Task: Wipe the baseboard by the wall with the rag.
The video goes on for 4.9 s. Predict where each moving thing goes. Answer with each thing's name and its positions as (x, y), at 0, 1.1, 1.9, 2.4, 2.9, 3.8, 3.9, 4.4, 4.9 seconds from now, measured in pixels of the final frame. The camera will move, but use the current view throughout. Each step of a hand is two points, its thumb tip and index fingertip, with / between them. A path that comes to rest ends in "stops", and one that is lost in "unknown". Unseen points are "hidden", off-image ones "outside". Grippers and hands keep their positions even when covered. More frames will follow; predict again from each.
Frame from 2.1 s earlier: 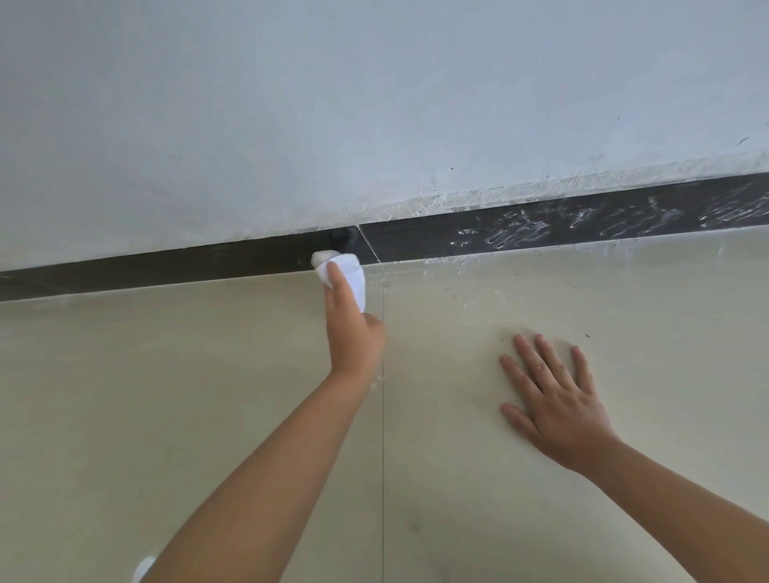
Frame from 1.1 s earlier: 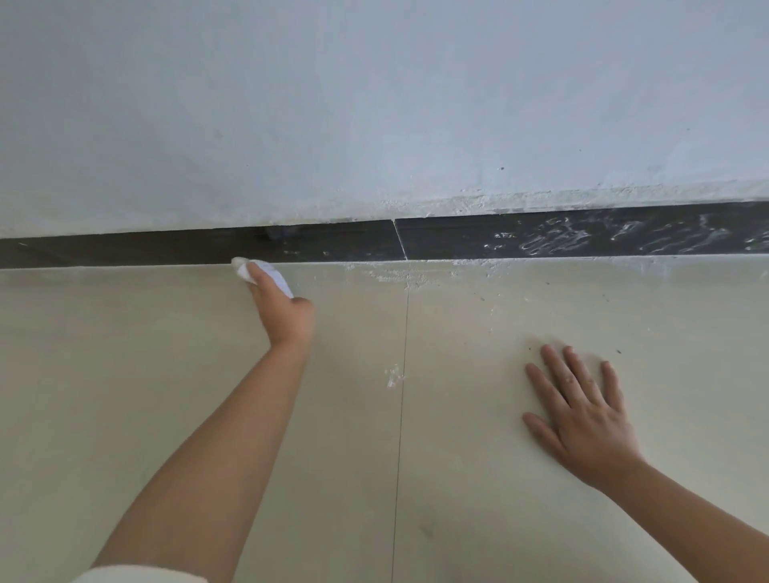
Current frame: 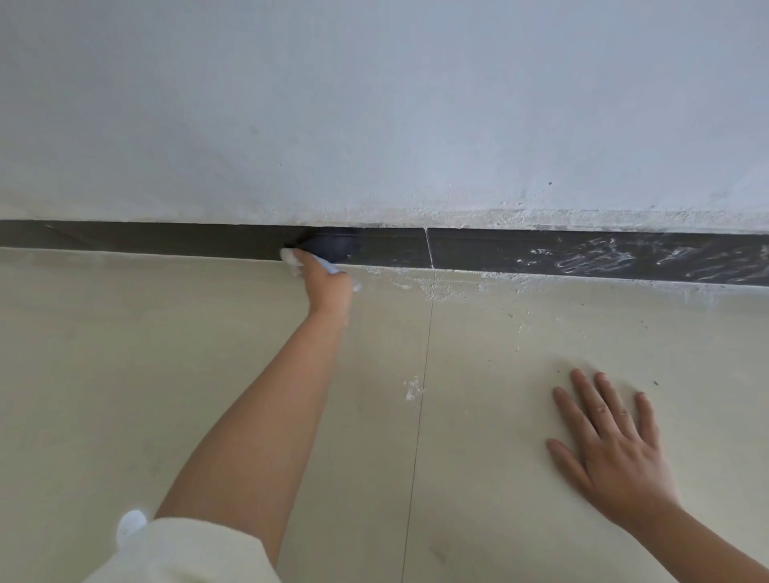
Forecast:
white rag: (308, 260) (356, 265) (379, 269) (412, 270) (349, 251) (547, 249) (573, 250) (501, 277) (516, 273)
left hand: (335, 271)/(300, 252) (378, 289)/(325, 242) (403, 290)/(346, 249) (434, 285)/(371, 256) (368, 274)/(314, 230) (568, 325)/(572, 241) (598, 329)/(607, 242) (512, 308)/(477, 250) (537, 299)/(486, 243)
right hand: (550, 424)/(559, 388) (552, 419)/(564, 402) (558, 418)/(557, 397) (557, 421)/(556, 398) (554, 419)/(554, 396) outside/(734, 430) outside/(728, 428) (738, 466)/(728, 460) (734, 465)/(731, 461)

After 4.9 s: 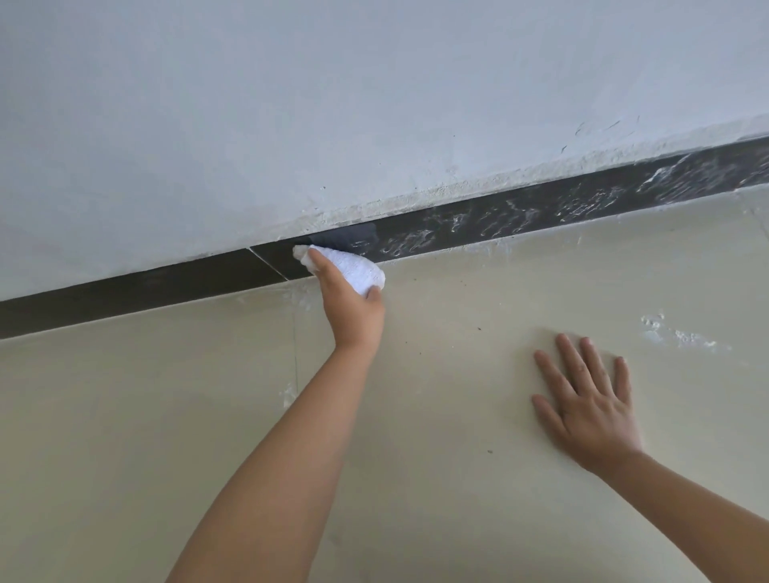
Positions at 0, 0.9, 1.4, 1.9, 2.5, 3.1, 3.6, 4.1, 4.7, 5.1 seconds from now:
white rag: (344, 267) (371, 265) (394, 269) (456, 240) (415, 228) (405, 263) (534, 246) (436, 223) (502, 219) (414, 251)
left hand: (369, 285)/(309, 247) (399, 282)/(347, 248) (416, 291)/(370, 255) (480, 286)/(464, 222) (460, 274)/(433, 211) (423, 285)/(382, 241) (539, 282)/(516, 221) (472, 285)/(456, 222) (511, 284)/(525, 218) (446, 288)/(407, 242)
right hand: (532, 376)/(549, 374) (539, 375)/(546, 369) (539, 375)/(541, 365) (543, 375)/(544, 353) (543, 375)/(543, 368) (547, 372)/(548, 374) (545, 373)/(547, 377) (543, 374)/(548, 378) (538, 371)/(545, 375) (604, 361)/(601, 382)

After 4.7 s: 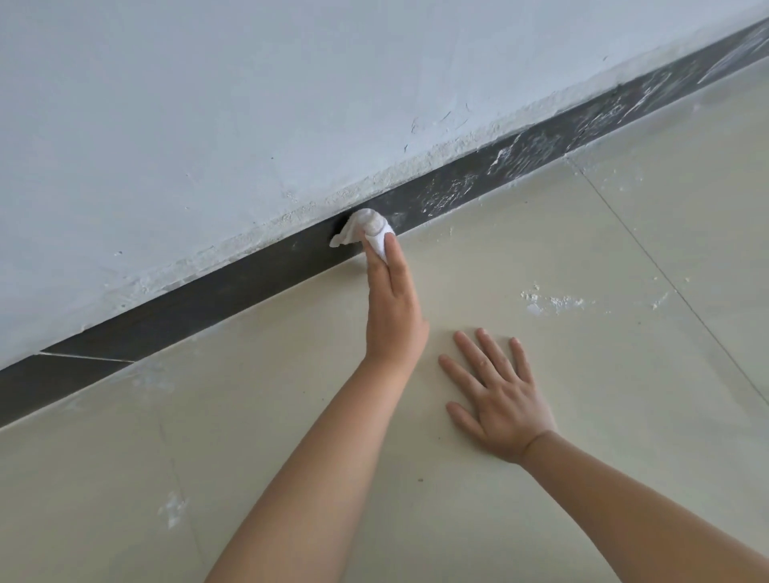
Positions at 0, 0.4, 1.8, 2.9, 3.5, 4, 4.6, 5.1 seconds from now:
white rag: (367, 231) (277, 291) (368, 226) (415, 198) (516, 167) (449, 174) (493, 183) (368, 256)
left hand: (395, 296)/(388, 226) (328, 321)/(265, 283) (424, 279)/(394, 212) (443, 270)/(436, 197) (530, 213)/(538, 155) (474, 249)/(476, 170) (506, 257)/(514, 180) (403, 266)/(337, 243)
right hand: (444, 379)/(454, 372) (499, 352)/(502, 363) (509, 382)/(468, 338) (595, 288)/(564, 273) (595, 286)/(578, 273) (596, 285)/(580, 270) (595, 284)/(579, 269) (592, 265)/(578, 271)

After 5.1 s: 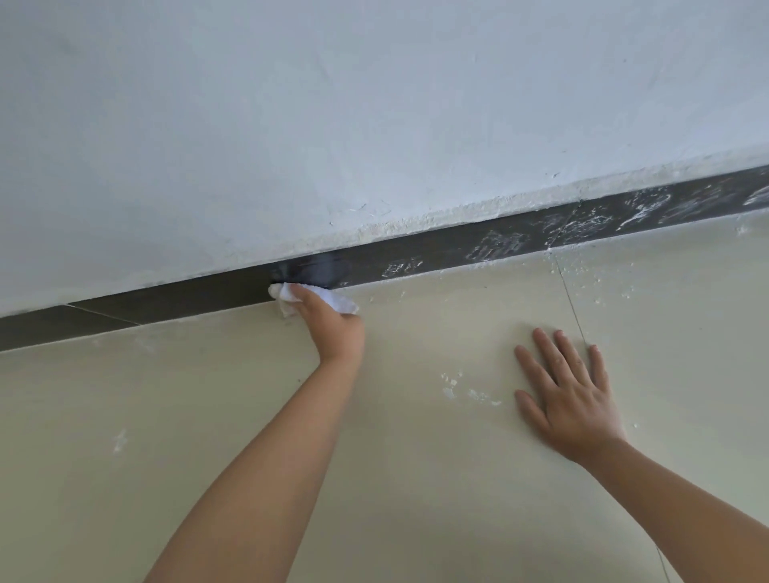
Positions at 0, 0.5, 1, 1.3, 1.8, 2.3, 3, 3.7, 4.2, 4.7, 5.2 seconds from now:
white rag: (312, 298) (420, 289) (414, 285) (485, 277) (337, 296) (405, 284) (271, 293) (263, 284) (398, 286) (442, 277) (497, 242)
left hand: (342, 315)/(289, 281) (429, 325)/(404, 266) (436, 312)/(399, 262) (489, 313)/(476, 252) (363, 317)/(314, 277) (426, 308)/(397, 264) (296, 309)/(240, 281) (291, 299)/(233, 271) (408, 314)/(374, 262) (460, 296)/(429, 256) (526, 302)/(522, 231)
right hand: (515, 371)/(530, 371) (517, 369)/(532, 364) (516, 370)/(530, 371) (516, 371)/(528, 373) (513, 377)/(527, 373) (516, 369)/(529, 372) (512, 371)/(529, 366) (510, 372)/(530, 360) (510, 371)/(531, 362) (517, 369)/(529, 368) (658, 425)/(633, 370)

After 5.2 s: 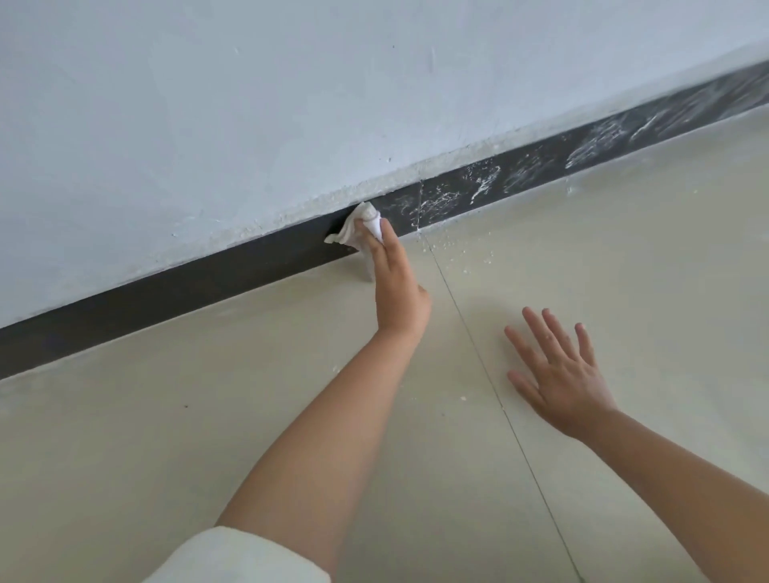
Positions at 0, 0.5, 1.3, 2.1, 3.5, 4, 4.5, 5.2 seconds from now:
white rag: (359, 230) (310, 252) (386, 227) (421, 240) (456, 218) (442, 226) (462, 200) (473, 202)
left hand: (397, 282)/(380, 216) (346, 266)/(288, 237) (420, 245)/(365, 208) (441, 254)/(390, 225) (475, 253)/(457, 197) (458, 251)/(423, 210) (475, 235)/(447, 182) (474, 241)/(462, 183)
right hand: (508, 372)/(500, 327) (509, 322)/(497, 313) (519, 335)/(497, 318) (513, 329)/(506, 317) (520, 314)/(508, 319) (523, 334)/(512, 323) (526, 331)/(514, 322) (606, 281)/(598, 285)

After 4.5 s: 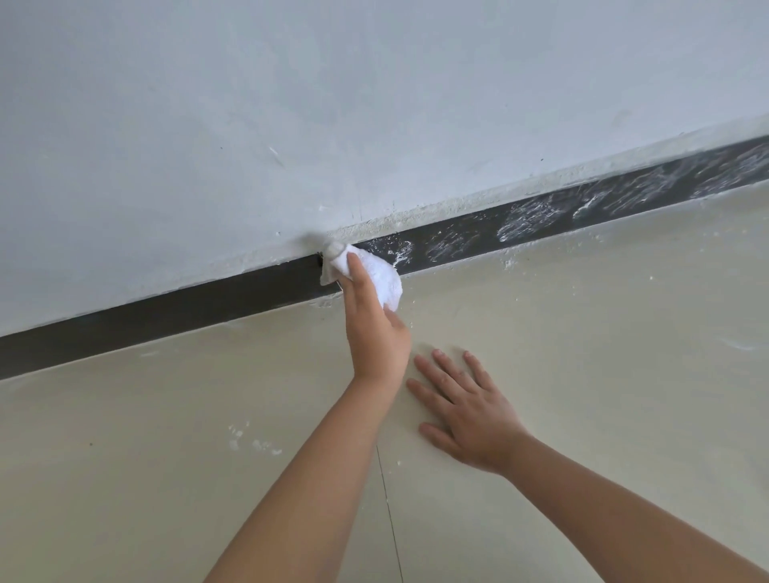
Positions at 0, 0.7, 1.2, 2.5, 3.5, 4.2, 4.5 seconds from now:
white rag: (365, 273) (381, 274) (446, 271) (366, 281) (490, 317) (564, 314) (575, 307)
left hand: (379, 309)/(348, 254) (381, 314)/(369, 255) (440, 317)/(440, 251) (398, 310)/(359, 268) (462, 329)/(471, 292) (543, 326)/(548, 301) (540, 326)/(525, 278)
right hand: (425, 418)/(431, 399) (517, 375)/(529, 371) (527, 367)/(537, 364) (536, 364)/(538, 365) (544, 312)/(516, 308) (572, 300)/(569, 270) (578, 312)/(594, 265)

